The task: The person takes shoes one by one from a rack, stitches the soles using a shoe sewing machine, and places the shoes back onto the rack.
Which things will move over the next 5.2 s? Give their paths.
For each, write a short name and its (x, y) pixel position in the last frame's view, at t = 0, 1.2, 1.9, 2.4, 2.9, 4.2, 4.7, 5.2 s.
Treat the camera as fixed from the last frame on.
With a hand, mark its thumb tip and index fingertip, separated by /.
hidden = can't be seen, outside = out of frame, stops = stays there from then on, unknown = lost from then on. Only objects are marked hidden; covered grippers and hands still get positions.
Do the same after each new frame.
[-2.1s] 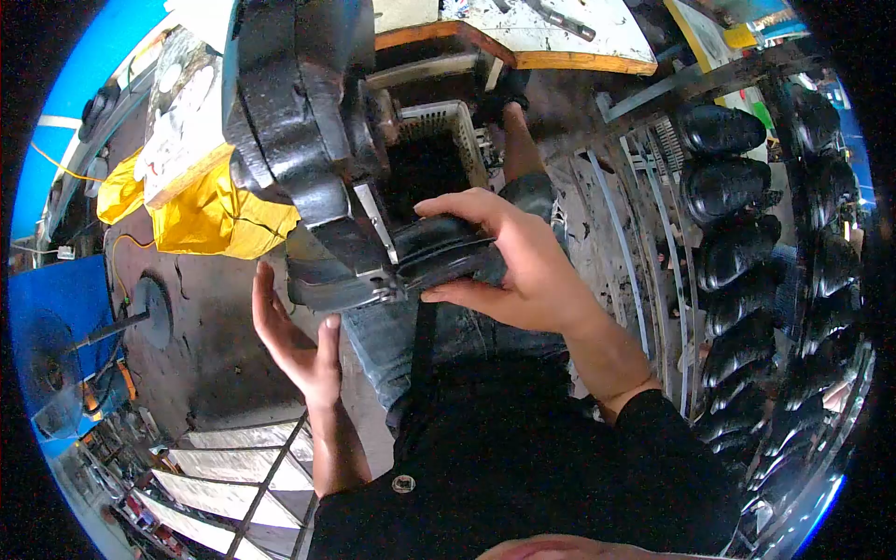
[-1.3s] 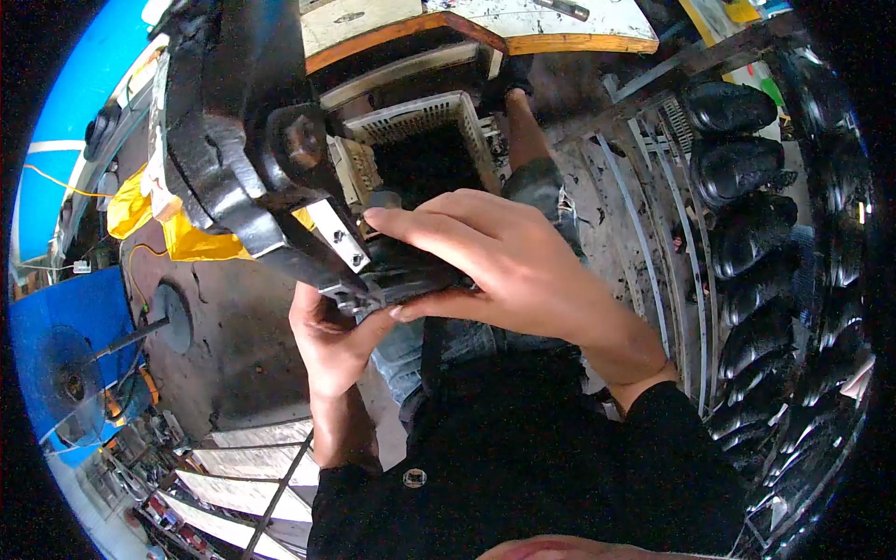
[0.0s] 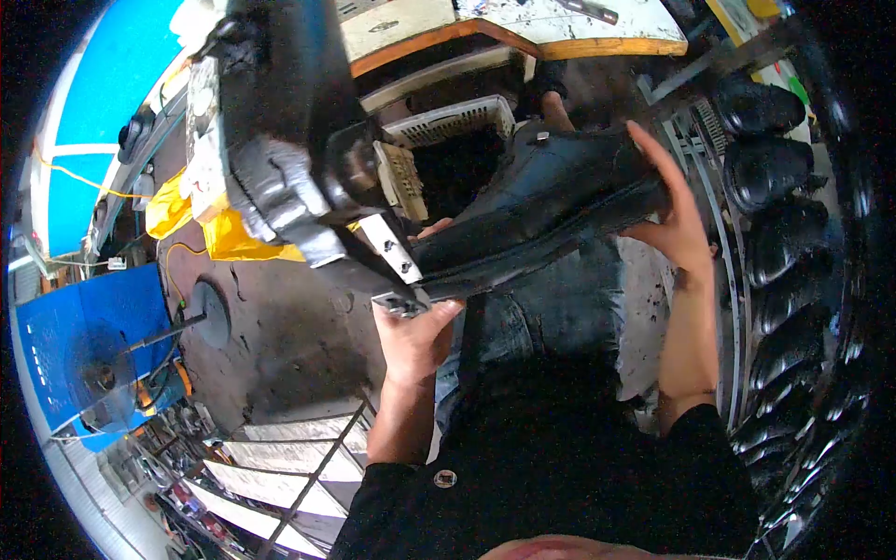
black leather shoe: (546, 210) (392, 287) (453, 248) (507, 250) (515, 258) (556, 238) (562, 221) (518, 218)
left hand: (462, 305)/(416, 242) (321, 337)/(247, 322) (462, 324)/(398, 236) (478, 318)/(429, 252) (509, 305)/(452, 225) (487, 312)/(437, 228) (453, 297)/(400, 232) (385, 294)/(380, 265)
right hand: (620, 237)/(632, 134) (491, 320)/(473, 191) (487, 334)/(489, 170) (590, 287)/(583, 209) (546, 307)/(530, 186) (633, 255)/(648, 174) (662, 248)/(678, 146) (626, 279)/(648, 119)

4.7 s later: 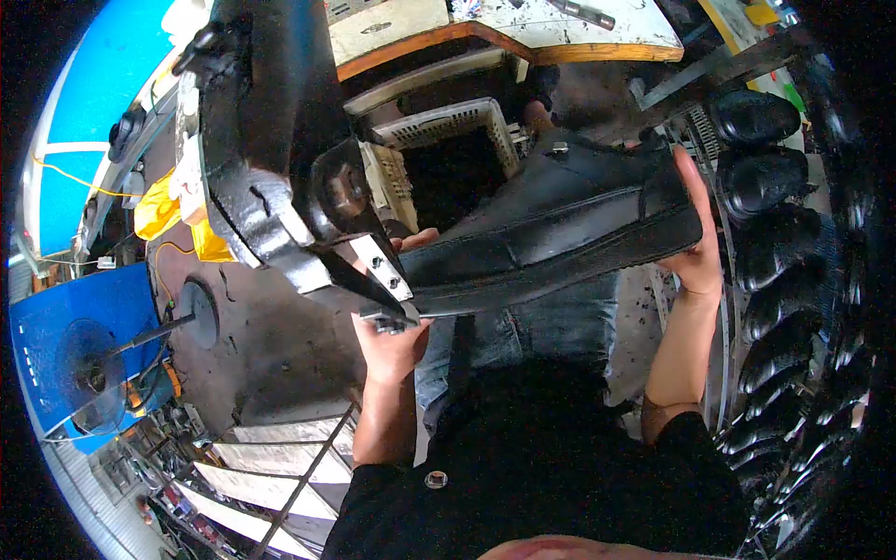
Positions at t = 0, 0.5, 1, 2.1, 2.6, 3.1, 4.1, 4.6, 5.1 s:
black leather shoe: (553, 231) (509, 229) (475, 247) (486, 235) (448, 266) hidden hidden hidden hidden
black leather shoe: hidden hidden hidden hidden hidden hidden hidden (541, 267) (573, 243)
left hand: (443, 307)/(389, 240) (374, 302)/(369, 271) (364, 325)/(344, 269) (350, 307)/(346, 269) (442, 310)/(394, 263) (559, 337)/(572, 298) (562, 340)/(573, 295) (463, 353)/(399, 254) (451, 333)/(389, 237)
right hand: (654, 258)/(672, 156) (617, 293)/(645, 131) (575, 282)/(597, 158) (573, 297)/(617, 138) (488, 317)/(488, 250) unknown

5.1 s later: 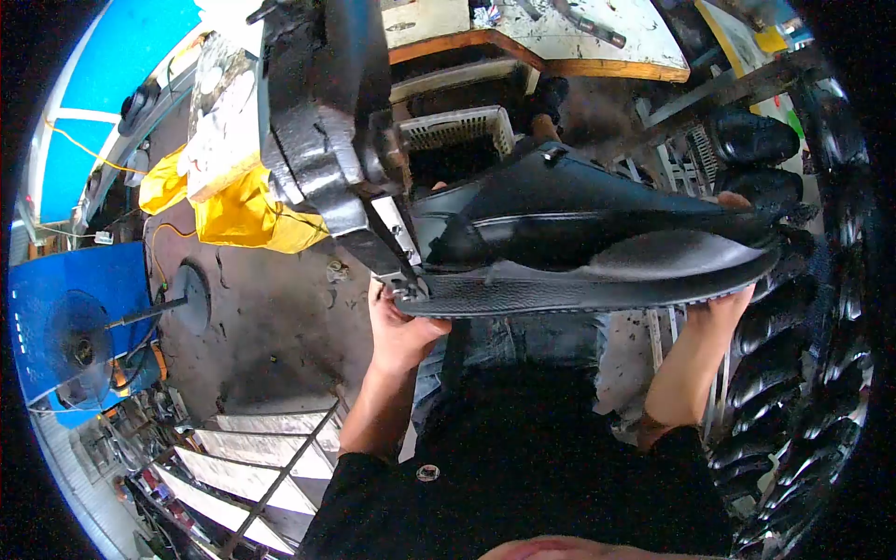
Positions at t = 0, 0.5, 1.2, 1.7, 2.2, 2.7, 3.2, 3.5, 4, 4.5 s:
black leather shoe: (574, 238) (456, 249) (390, 269) (439, 271) (476, 251) (509, 221) (524, 235) (528, 234) (545, 217) (512, 241)
left hand: (453, 317)/(398, 224) (341, 336)/(301, 245) (367, 339)/(261, 263) (437, 302)/(408, 242) (443, 312)/(412, 234) (407, 293)/(376, 228) (464, 302)/(439, 228) (460, 298)/(435, 226) (402, 296)/(395, 234) (363, 281)/(382, 256)
right hand: (730, 276)/(735, 199) (574, 264)/(596, 172) (458, 293)/(463, 209) (451, 303)/(444, 226) (499, 292)/(503, 198) (584, 250)/(588, 148) (580, 252)/(588, 171) (596, 256)/(599, 167) (614, 256)/(640, 141) (596, 307)/(641, 167)

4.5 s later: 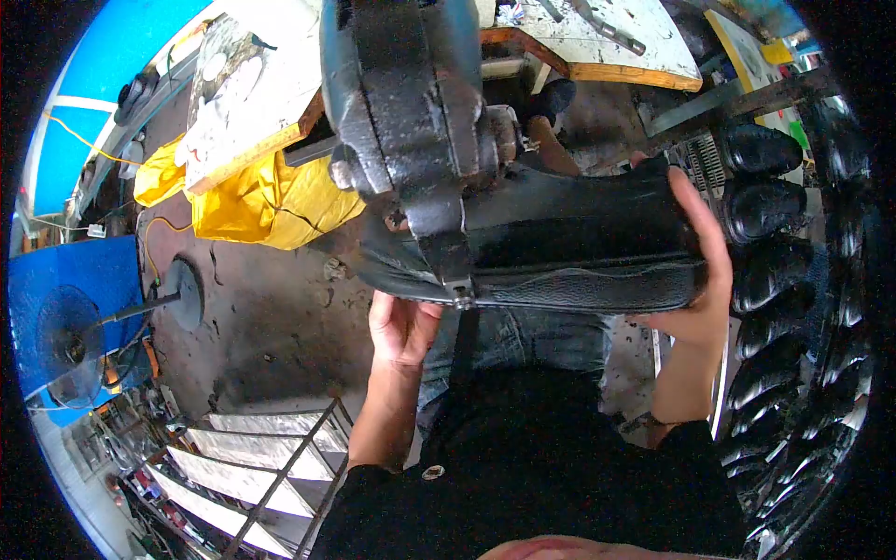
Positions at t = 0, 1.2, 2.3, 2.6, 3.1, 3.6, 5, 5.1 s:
black leather shoe: (546, 245) (478, 248) (562, 244) (564, 233) (575, 238) (571, 239) hidden hidden
left hand: (381, 282)/(400, 256) (480, 328)/(426, 235) (499, 319)/(437, 251) (510, 315)/(441, 248) (494, 318)/(433, 255) (441, 293)/(408, 251) (562, 315)/(569, 276) (557, 313)/(561, 252)
right hand: (628, 313)/(677, 179) (503, 332)/(535, 182) (645, 271)/(671, 199) (650, 261)/(670, 188) (662, 275)/(693, 187) (664, 310)/(711, 207) unknown

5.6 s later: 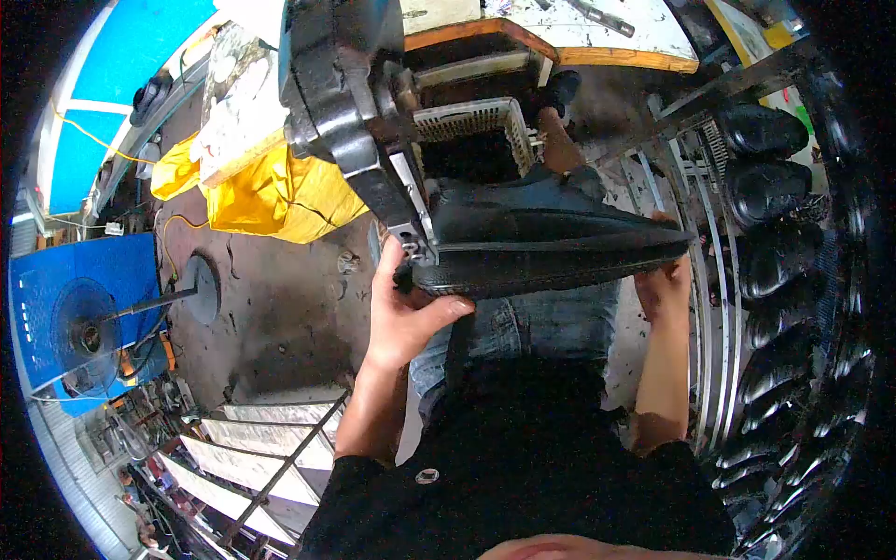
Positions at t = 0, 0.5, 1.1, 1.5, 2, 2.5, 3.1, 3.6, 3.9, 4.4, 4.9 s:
black leather shoe: (539, 235) (569, 221) (464, 222) (440, 232) (450, 237) (469, 227) (540, 204) (536, 184) (505, 198) (404, 229) (464, 216)
left hand: (475, 303)/(419, 205) (476, 302)/(413, 190) (356, 293)/(333, 214) (351, 284)/(313, 229) (444, 270)/(395, 187) (445, 281)/(416, 220) (440, 275)/(426, 214) (397, 270)/(401, 228) (356, 265)/(378, 246) (280, 303)/(241, 269) (450, 287)/(408, 196)
right hand: (649, 265)/(656, 213) (676, 253)/(704, 190) (574, 257)/(596, 153) (516, 261)/(532, 170) (469, 271)/(469, 187) (490, 280)/(490, 186) (613, 244)/(624, 149) (645, 237)/(670, 96) (598, 267)/(630, 104) (486, 281)/(491, 154) (476, 286)/(444, 169)

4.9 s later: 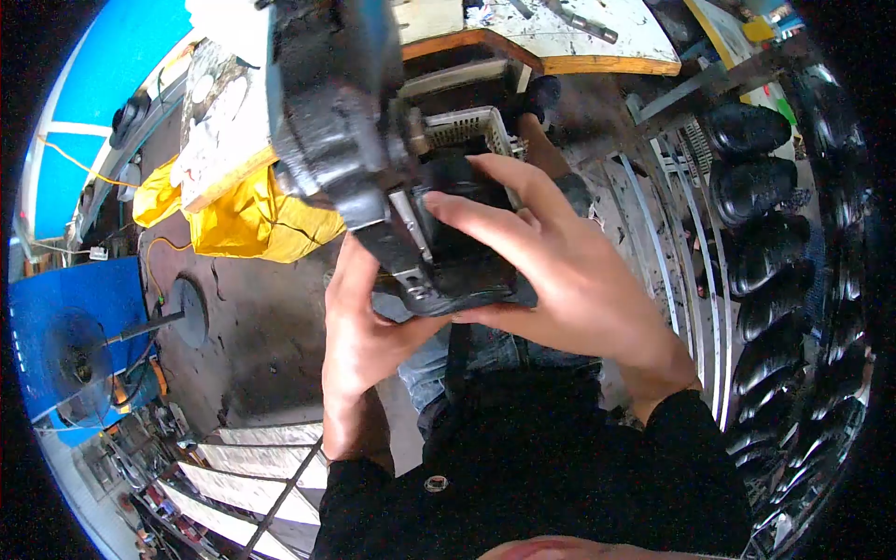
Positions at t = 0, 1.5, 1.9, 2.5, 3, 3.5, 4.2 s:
black leather shoe: (462, 245) (540, 227) (581, 246) (571, 219) (499, 233) (573, 251) (584, 220)
left hand: (449, 314)/(402, 225) (443, 290)/(408, 239) (508, 304)/(467, 222) (455, 298)/(418, 240) (378, 298)/(370, 254) (439, 306)/(417, 250) (449, 287)/(385, 231)
right hand: (479, 316)/(445, 203) (589, 285)/(629, 172) (702, 232)/(691, 173) (679, 269)/(685, 139) (592, 288)/(601, 162) (678, 292)/(682, 176) (664, 236)/(704, 152)

